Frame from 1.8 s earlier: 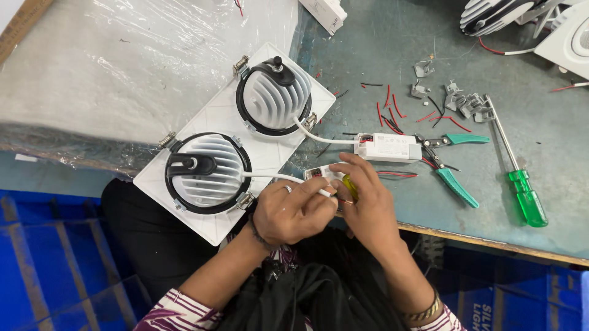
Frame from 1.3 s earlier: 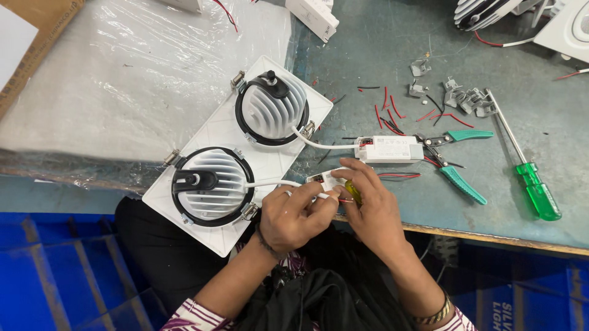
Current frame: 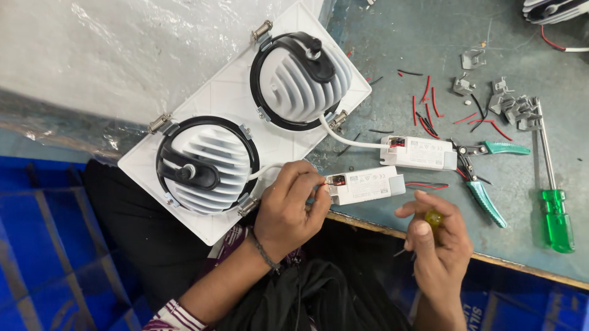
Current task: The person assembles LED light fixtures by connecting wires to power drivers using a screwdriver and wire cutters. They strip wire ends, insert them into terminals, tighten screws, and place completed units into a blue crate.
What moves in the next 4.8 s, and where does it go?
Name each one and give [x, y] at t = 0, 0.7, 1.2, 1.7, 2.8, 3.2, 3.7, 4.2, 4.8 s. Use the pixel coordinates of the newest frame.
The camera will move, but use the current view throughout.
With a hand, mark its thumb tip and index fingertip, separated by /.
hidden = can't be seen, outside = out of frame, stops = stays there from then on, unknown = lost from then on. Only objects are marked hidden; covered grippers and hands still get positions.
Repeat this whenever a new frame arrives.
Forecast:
white LED driver box: [366, 185] [367, 184] [364, 185] [368, 184] [369, 182] [368, 180] [364, 179] [363, 179] [363, 173]
yellow-handled screwdriver: [431, 221] [376, 212] [390, 197] [415, 197] [460, 195] [431, 178] [405, 177] [405, 176] [404, 166]
left hand: [324, 187]/[321, 180] [324, 192]/[319, 185] [326, 189]/[322, 181] [329, 183]/[322, 180] [331, 178]/[324, 175] [332, 178]/[325, 173] stops
right hand: [419, 220]/[420, 194] [349, 201]/[351, 178] [367, 182]/[372, 175] [384, 189]/[399, 167] [455, 195]/[524, 177] [420, 178]/[480, 170] [397, 177]/[432, 158] [398, 176]/[428, 162] [394, 166]/[426, 160]

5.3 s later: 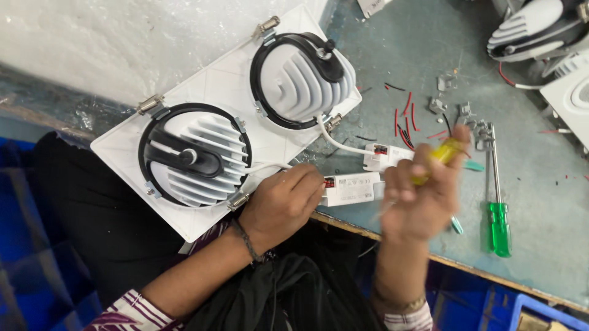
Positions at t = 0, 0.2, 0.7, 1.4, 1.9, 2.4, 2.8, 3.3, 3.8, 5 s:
yellow-handled screwdriver: [433, 163] [396, 162] [395, 162] [395, 162] [396, 163] [462, 229] [432, 218] [413, 199] [408, 194] [402, 201]
left hand: [319, 190]/[318, 183] [318, 194]/[317, 186] [322, 193]/[319, 191] [322, 191]/[317, 187] [323, 189]/[319, 183] [322, 196]/[314, 192] [329, 195]/[319, 192] [326, 193]/[316, 193] [333, 196]/[319, 193] [332, 193]/[323, 190]
right hand: [427, 158]/[453, 126] [391, 156]/[409, 130] [390, 153]/[407, 128] [391, 154]/[409, 132] [392, 157]/[409, 135] [477, 236]/[551, 241] [418, 211]/[480, 217] [401, 195]/[455, 194] [395, 191]/[448, 185] [381, 193]/[419, 197]

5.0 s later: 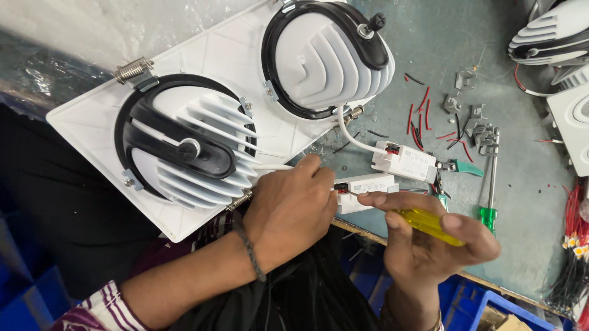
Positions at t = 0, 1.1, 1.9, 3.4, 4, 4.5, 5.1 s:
white LED driver box: [364, 193] [366, 199] [347, 188] [368, 190] stops
yellow-handled screwdriver: [419, 221] [505, 191] [417, 23] stops
small grey terminal cover: hidden hidden [473, 150] [395, 203] [379, 167] [366, 169] [360, 170]
left hand: [332, 196]/[321, 193] [349, 236]/[343, 183] [334, 204]/[342, 162] [334, 201]/[340, 172] [325, 183]/[322, 177] [321, 184]/[317, 180] [318, 182]/[316, 175]
right hand: [391, 206]/[438, 218] [486, 187]/[527, 189] [476, 151]/[479, 148] [387, 218]/[397, 196] [371, 182]/[379, 148] [359, 186]/[364, 151] [362, 178]/[368, 157]

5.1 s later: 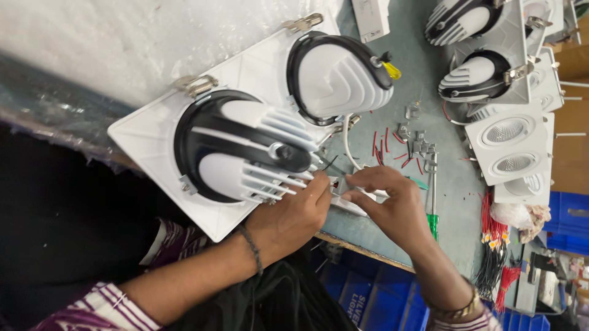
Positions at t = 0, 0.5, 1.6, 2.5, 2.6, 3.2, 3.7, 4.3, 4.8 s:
white LED driver box: [352, 201] [351, 189] [354, 203] stops
green-handled screwdriver: [433, 213] [433, 213] [459, 232] [473, 217] [492, 238] [447, 202] [436, 211] stops
small grey terminal cover: [413, 110] [413, 110] [413, 110] [413, 110] [413, 110] [413, 110] [413, 110] [399, 113] [373, 174]
left hand: [314, 200]/[312, 193] [317, 196]/[330, 174] [331, 274]/[338, 267] [321, 239]/[311, 205] [320, 239]/[309, 208] [347, 221]/[355, 198] [351, 219]/[350, 164] [351, 217]/[346, 165] [356, 219]/[345, 164]
right hand: [345, 195]/[350, 177] [341, 192]/[342, 178] [484, 226]/[474, 222] [501, 199]/[446, 207] [464, 185]/[423, 197] [436, 202]/[448, 197] [414, 159]/[417, 144] [395, 111]/[406, 99] [384, 175]/[378, 162]

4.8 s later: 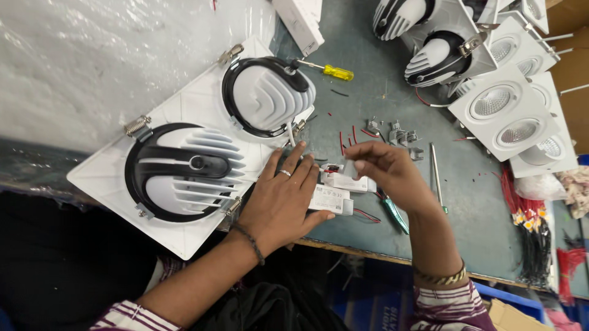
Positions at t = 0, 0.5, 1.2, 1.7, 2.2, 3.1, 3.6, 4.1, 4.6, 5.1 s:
green-handled screwdriver: [440, 198] [440, 198] [440, 198] [440, 198] [440, 198] [516, 207] [428, 176] [480, 171] [453, 170] [440, 207]
small grey terminal cover: [351, 169] [350, 167] [343, 166] [340, 168] [328, 170] stops
left hand: [332, 216]/[311, 164] [332, 215]/[314, 164] [330, 214]/[315, 164] [333, 214]/[316, 162] [326, 217]/[325, 167] [318, 218]/[313, 168] [318, 220]/[310, 171] [318, 218]/[310, 170] [317, 219]/[310, 172] [307, 240]/[307, 204]
right hand: [357, 167]/[348, 156] [350, 180]/[344, 157] [346, 171]/[343, 158] [341, 173]/[341, 160] [338, 177]/[332, 163] [550, 204]/[511, 202] [385, 159]/[378, 160] [451, 151]/[417, 157] [442, 159]/[441, 174] [374, 216]/[391, 189]

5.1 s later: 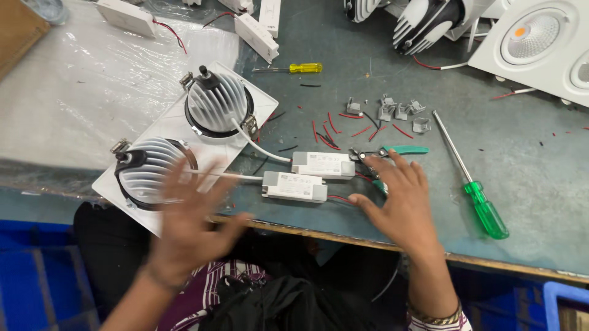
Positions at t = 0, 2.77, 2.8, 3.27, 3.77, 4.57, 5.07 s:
white twin LED downlight fixture: [189, 143] [189, 106] [200, 104] [189, 101] [174, 135] [103, 143] [107, 130]
white LED driver box: [294, 187] hidden hidden [223, 107] [162, 152] [137, 111] [124, 88]
white LED driver box: [323, 165] hidden hidden [221, 68] [187, 170] hidden hidden
left hand: [249, 217]/[233, 180] [173, 92]/[188, 83] [179, 91]/[190, 84] [162, 58]/[162, 41] [160, 117]/[164, 93] [171, 132]/[115, 86] [136, 111]/[85, 74]
right hand: [359, 196]/[373, 163] [253, 96]/[220, 78] [253, 96]/[220, 78] [245, 131]/[201, 106] [173, 164]/[158, 127] [154, 119]/[169, 92] [144, 104]/[151, 71]

